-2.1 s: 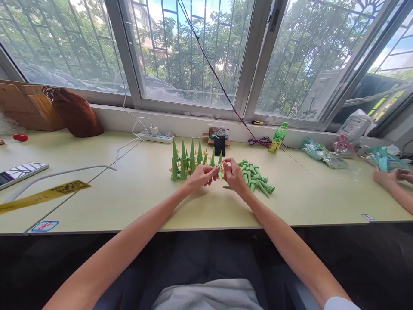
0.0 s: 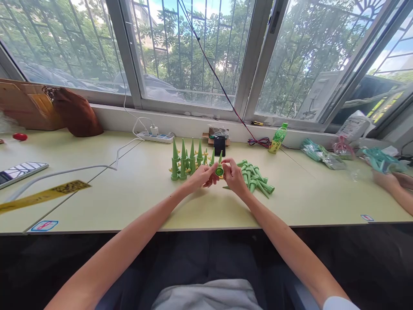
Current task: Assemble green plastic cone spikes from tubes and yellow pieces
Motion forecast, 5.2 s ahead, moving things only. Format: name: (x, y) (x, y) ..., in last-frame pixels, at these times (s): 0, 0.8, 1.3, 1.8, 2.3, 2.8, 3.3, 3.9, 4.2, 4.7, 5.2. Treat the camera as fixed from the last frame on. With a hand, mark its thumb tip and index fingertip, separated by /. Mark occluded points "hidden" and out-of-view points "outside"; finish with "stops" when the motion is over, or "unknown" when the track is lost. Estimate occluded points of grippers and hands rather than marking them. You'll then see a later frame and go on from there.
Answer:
left hand: (219, 162)/(217, 182) (223, 176)/(215, 178) (223, 179)/(216, 180) (221, 172)/(220, 167) (221, 165)/(218, 180) (222, 167)/(216, 178) (222, 172)/(216, 175) (224, 173)/(218, 173) (223, 174)/(221, 174) (222, 173)/(223, 171) (222, 165)/(223, 179)

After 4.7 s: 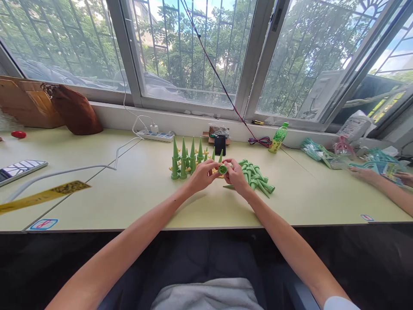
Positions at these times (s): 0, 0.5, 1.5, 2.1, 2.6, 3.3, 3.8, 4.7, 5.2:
green plastic cone: (223, 171) (222, 171) (219, 167) (220, 171) (221, 166) (220, 161) (219, 164) (215, 171) (217, 165)
left hand: (222, 172)/(223, 171) (223, 164)/(223, 179) (222, 178)/(215, 179) (220, 179)/(219, 179) (220, 173)/(221, 166) (219, 165)/(219, 167) (221, 166)/(218, 172) (219, 167)/(215, 172) (220, 168)/(214, 172)
right hand: (224, 162)/(224, 164) (226, 161)/(223, 161) (223, 164)/(220, 165) (221, 168)/(221, 168) (223, 162)/(227, 168) (222, 163)/(227, 172) (220, 165)/(226, 173) (219, 168)/(223, 177) (219, 166)/(224, 175)

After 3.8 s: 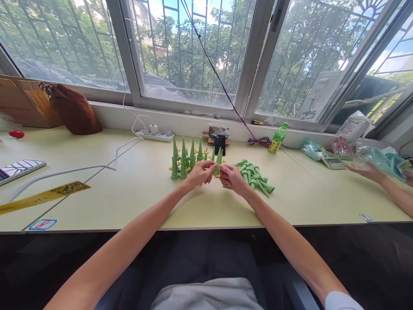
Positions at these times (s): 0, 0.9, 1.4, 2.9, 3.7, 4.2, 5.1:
thin yellow tie: (217, 169) (217, 174) (218, 167) (215, 172) (217, 171) (216, 171) (211, 175)
right hand: (219, 165)/(225, 173) (219, 168)/(223, 177) (219, 166)/(224, 175) (214, 174)/(223, 180) (212, 172)/(224, 179) (211, 173)/(224, 180) (207, 188)/(203, 187)

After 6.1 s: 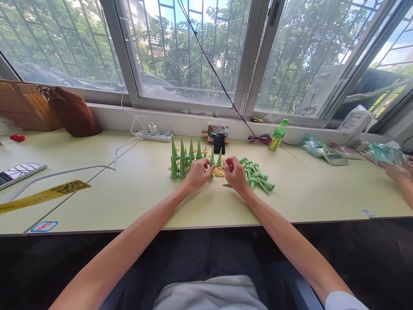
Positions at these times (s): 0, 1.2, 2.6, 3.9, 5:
left hand: (215, 167)/(211, 168) (201, 153)/(211, 148) (205, 156)/(207, 155) (213, 163)/(210, 167) (212, 160)/(209, 164)
right hand: (224, 163)/(225, 164) (223, 158)/(221, 158) (214, 170)/(212, 170) (222, 162)/(222, 163) (217, 165)/(218, 167)

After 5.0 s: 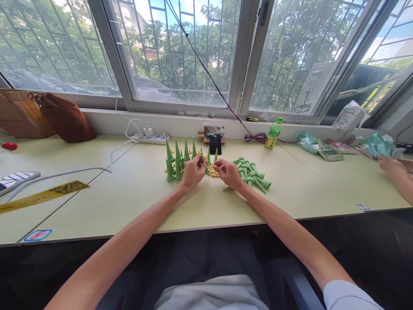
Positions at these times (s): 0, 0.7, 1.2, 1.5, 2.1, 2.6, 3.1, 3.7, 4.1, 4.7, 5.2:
right hand: (214, 166)/(214, 167) (213, 168)/(213, 168) (212, 169)/(213, 170) (212, 169)/(213, 170) (212, 169)/(213, 172) (212, 172)/(213, 172) (212, 170)/(214, 176) (211, 173)/(214, 172) (211, 171)/(215, 174) (210, 173)/(214, 172) (211, 171)/(214, 175)

